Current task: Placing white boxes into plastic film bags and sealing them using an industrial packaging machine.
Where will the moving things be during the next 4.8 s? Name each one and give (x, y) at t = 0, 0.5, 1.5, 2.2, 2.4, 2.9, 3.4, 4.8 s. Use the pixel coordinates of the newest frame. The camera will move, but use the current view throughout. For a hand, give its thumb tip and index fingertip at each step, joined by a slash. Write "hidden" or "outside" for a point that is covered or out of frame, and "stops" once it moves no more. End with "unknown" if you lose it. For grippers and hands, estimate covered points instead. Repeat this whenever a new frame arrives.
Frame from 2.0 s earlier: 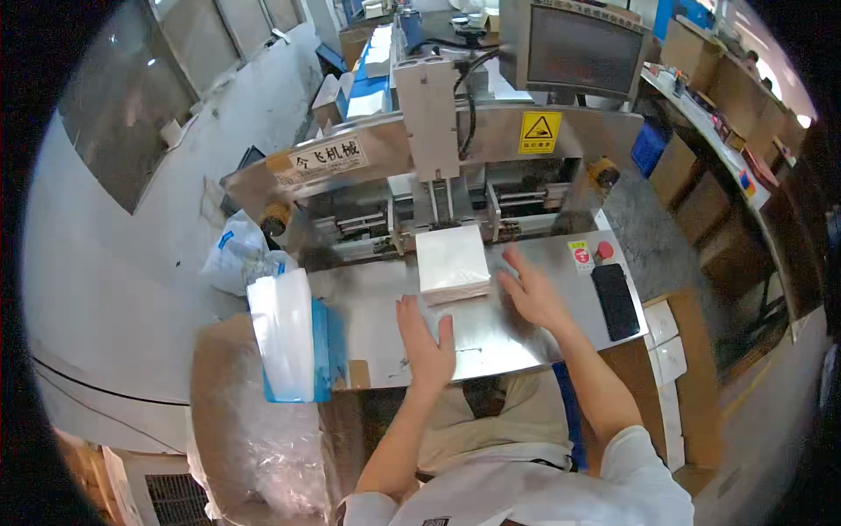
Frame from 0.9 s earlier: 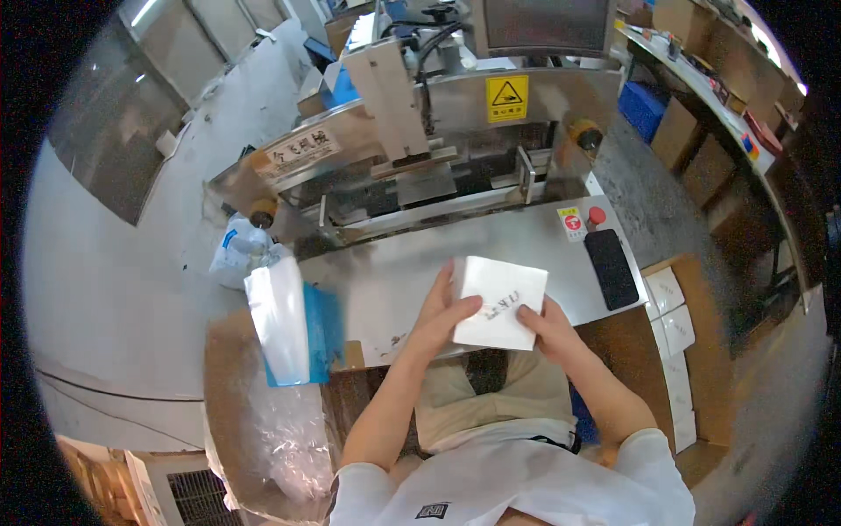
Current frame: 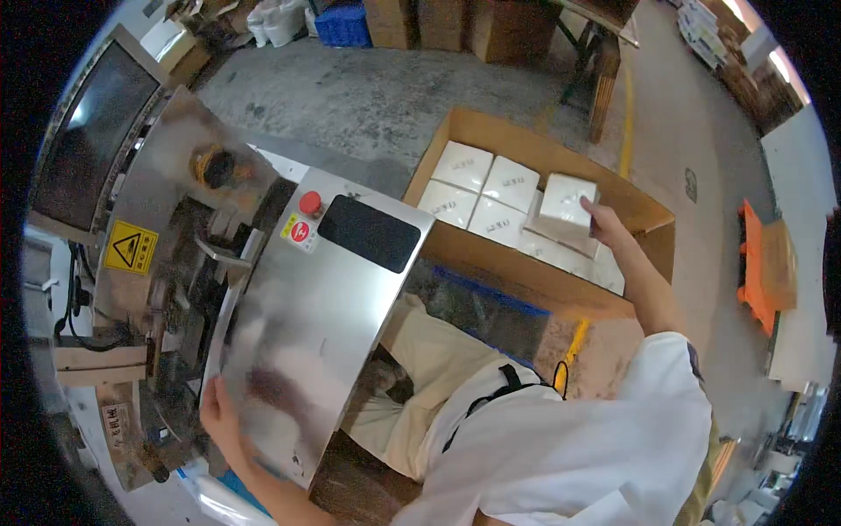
clear plastic bag: hidden hidden (247, 508) (343, 461) (348, 446) (363, 438) (314, 427) (242, 356)
left hand: (223, 386)/(222, 380) outside (218, 523)/(215, 520) (327, 448)/(339, 449) (325, 438)/(322, 435) (344, 443)/(343, 437) (280, 432)/(283, 431) (314, 382)/(281, 384)
right hand: (584, 199)/(578, 205) (563, 187)/(562, 181) (375, 260)/(355, 235) (314, 442)/(309, 437) (346, 429)/(334, 428) (360, 419)/(355, 411) (306, 388)/(308, 381) (225, 334)/(214, 315)

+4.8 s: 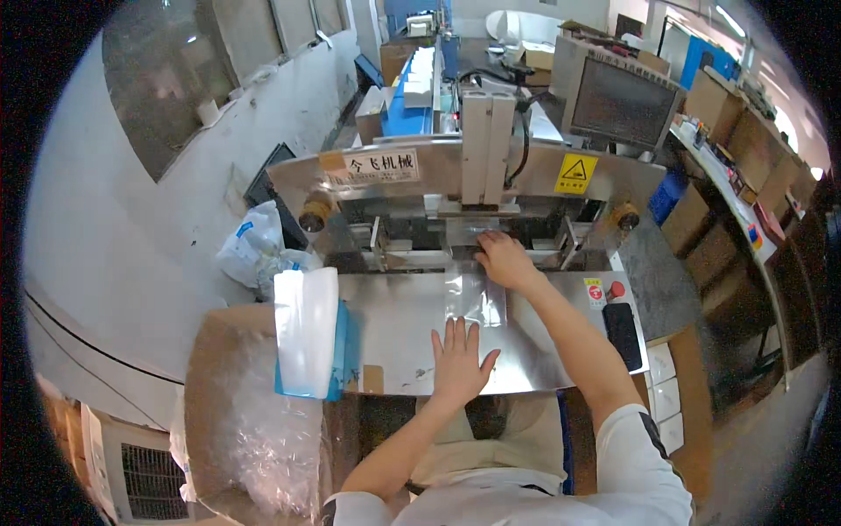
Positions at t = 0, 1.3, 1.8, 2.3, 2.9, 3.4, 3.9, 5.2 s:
white tissue pack: hidden (478, 281) (477, 280) (489, 346) (647, 365) (641, 462) hidden hidden
left hand: (499, 352)/(475, 324) (478, 341)/(441, 314) (465, 280)/(450, 271) (474, 335)/(438, 312) (431, 272)/(419, 271) (453, 299)/(448, 284) (234, 375)/(224, 364) (463, 369)/(463, 364)
right hand: (481, 256)/(486, 238) (545, 307)/(548, 282) (498, 278)/(512, 264) (506, 393)/(500, 355) (660, 380)/(667, 369) (645, 475)/(637, 483) (669, 418)/(670, 411) (504, 364)/(505, 349)

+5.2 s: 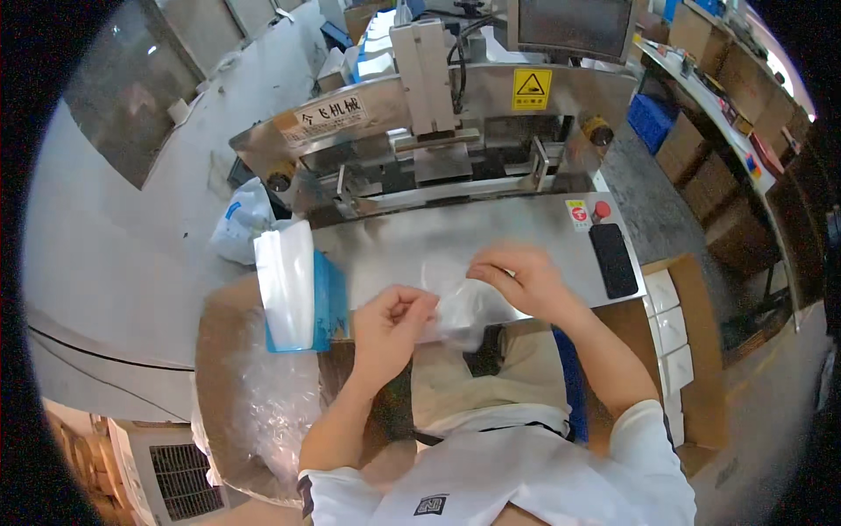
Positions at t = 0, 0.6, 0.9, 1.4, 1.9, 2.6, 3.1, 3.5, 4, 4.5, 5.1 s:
white tissue pack: hidden hidden hidden hidden hidden hidden (445, 215) (445, 215) (445, 215) (458, 237) (513, 290)
clear plastic bag: (460, 310) (485, 318) (467, 315) (449, 203) (452, 210) (452, 209) (459, 212) (454, 227) hidden hidden hidden
left hand: (430, 301)/(432, 297) (463, 321)/(457, 314) (431, 309)/(425, 309) (424, 175)/(419, 180) (473, 264)/(454, 241) (475, 280)/(443, 254) (457, 271)/(414, 252) (459, 272)/(419, 251) (429, 244)/(403, 233) (429, 254)/(424, 240) (469, 278)/(471, 267)
right hand: (476, 293)/(476, 278) (518, 312)/(517, 303) (521, 311)/(517, 306) (481, 173)/(481, 172) (456, 192)/(457, 170) (457, 179)/(462, 164) (458, 174)/(462, 162) (515, 227)/(517, 197) (500, 228)/(507, 208) (508, 234)/(498, 217) (522, 265)/(515, 249)

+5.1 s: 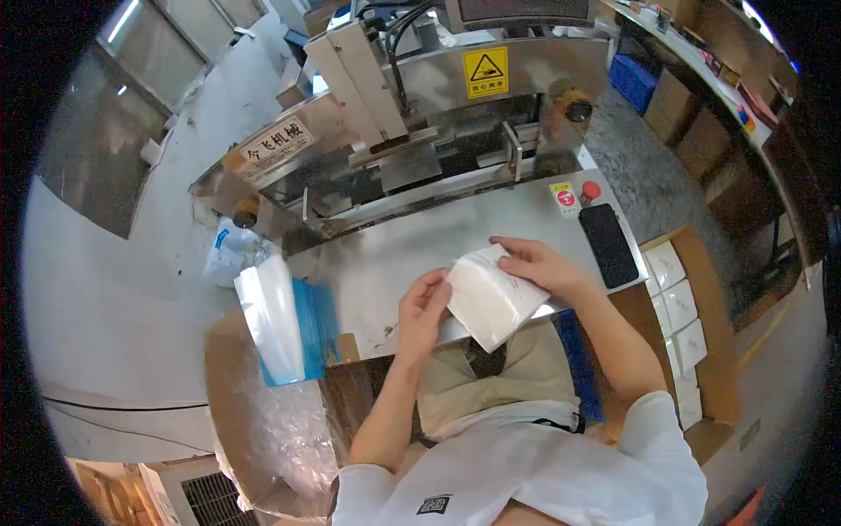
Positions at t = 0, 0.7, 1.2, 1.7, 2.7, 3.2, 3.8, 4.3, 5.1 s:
white tissue pack: (495, 296) (698, 304) (696, 397) hidden hidden (693, 385) stops
clear plastic bag: hidden hidden hidden hidden (275, 314) (433, 311) (472, 321) (468, 321) (421, 217)
left hand: (449, 286)/(450, 273) (410, 219)/(402, 214) (392, 208)/(384, 216) (267, 329)/(262, 331) (250, 291)/(251, 285) (414, 324)/(415, 332) (471, 334)/(477, 294) (442, 321)/(439, 316) (406, 181)/(405, 172)
right hand: (505, 264)/(498, 244) (718, 313)/(713, 309) (710, 403)/(700, 408) (714, 347)/(720, 341) (574, 270)/(576, 230) (464, 295)/(468, 289) (493, 326)/(492, 318) (507, 308)/(507, 304) (445, 175)/(447, 169)

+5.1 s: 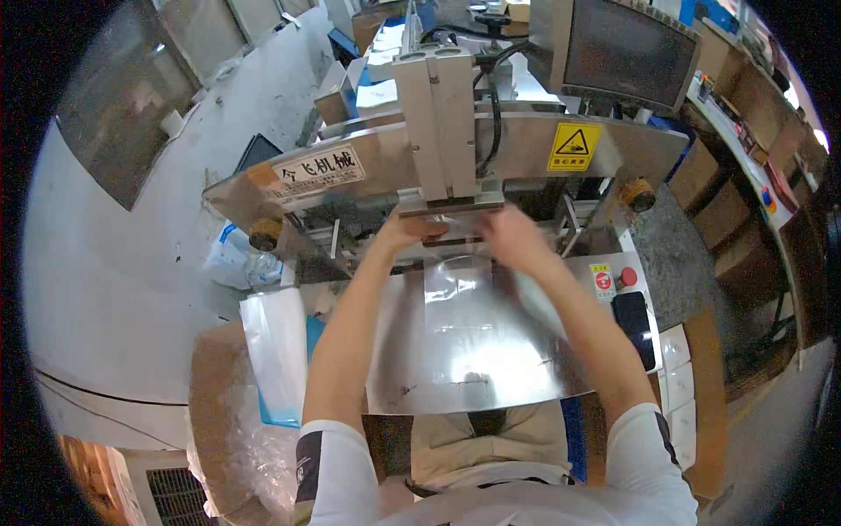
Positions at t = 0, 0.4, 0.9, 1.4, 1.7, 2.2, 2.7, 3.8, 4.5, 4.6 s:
white tissue pack: hidden hidden hidden (441, 317) (441, 317) (441, 317) (483, 338) (711, 433) hidden hidden
clear plastic bag: (457, 272) (461, 279) (462, 269) (464, 268) (464, 290) hidden hidden hidden hidden hidden
left hand: (448, 230)/(447, 218) (498, 356)/(472, 323) (498, 357)/(472, 325) (481, 349)/(435, 320) (477, 351)/(428, 322) (468, 345)/(420, 317) (445, 303)/(439, 288) (434, 255)/(416, 256) (222, 349)/(223, 330) (225, 383)/(223, 362)
right hand: (490, 231)/(492, 224) (474, 240)/(477, 214) (471, 228)/(476, 201) (476, 217)/(481, 202) (482, 235)/(487, 209) (540, 321)/(547, 285) (492, 297)/(500, 261) (713, 449)/(718, 447) (676, 455)/(680, 450) (681, 437)/(686, 428)

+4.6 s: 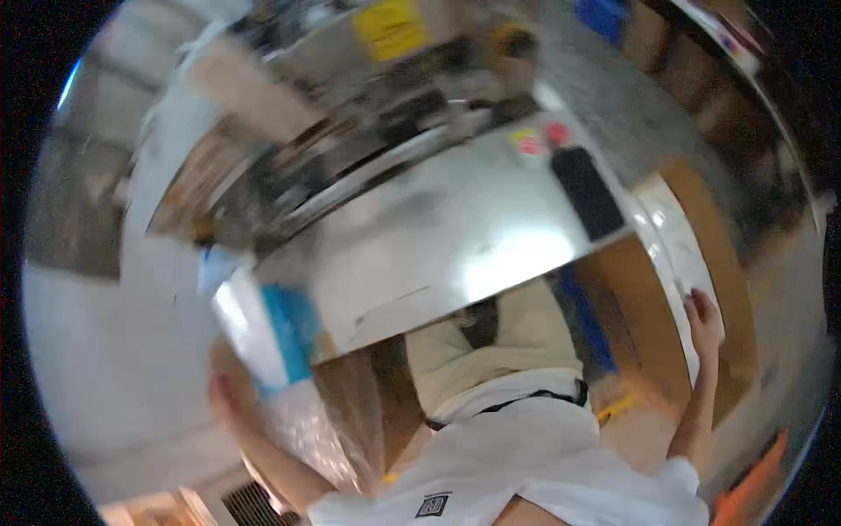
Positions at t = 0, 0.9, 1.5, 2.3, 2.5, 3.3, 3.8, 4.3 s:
clear plastic bag: hidden (236, 336) (412, 349) (402, 300) (383, 227) (373, 200) (367, 194) (377, 186)
left hand: (227, 388)/(222, 371) (221, 330)/(222, 321) (388, 318)/(385, 314) (365, 281)/(364, 286) (346, 213)/(350, 219) (428, 261)/(393, 241) (424, 260)/(382, 241) (396, 261)/(345, 253)
right hand: (692, 304)/(695, 292) (471, 258)/(458, 208) (415, 308)/(415, 299) (437, 257)/(442, 248) (409, 188)/(414, 186) (369, 168)/(365, 145) (365, 153)/(364, 133) (365, 149)/(362, 133)

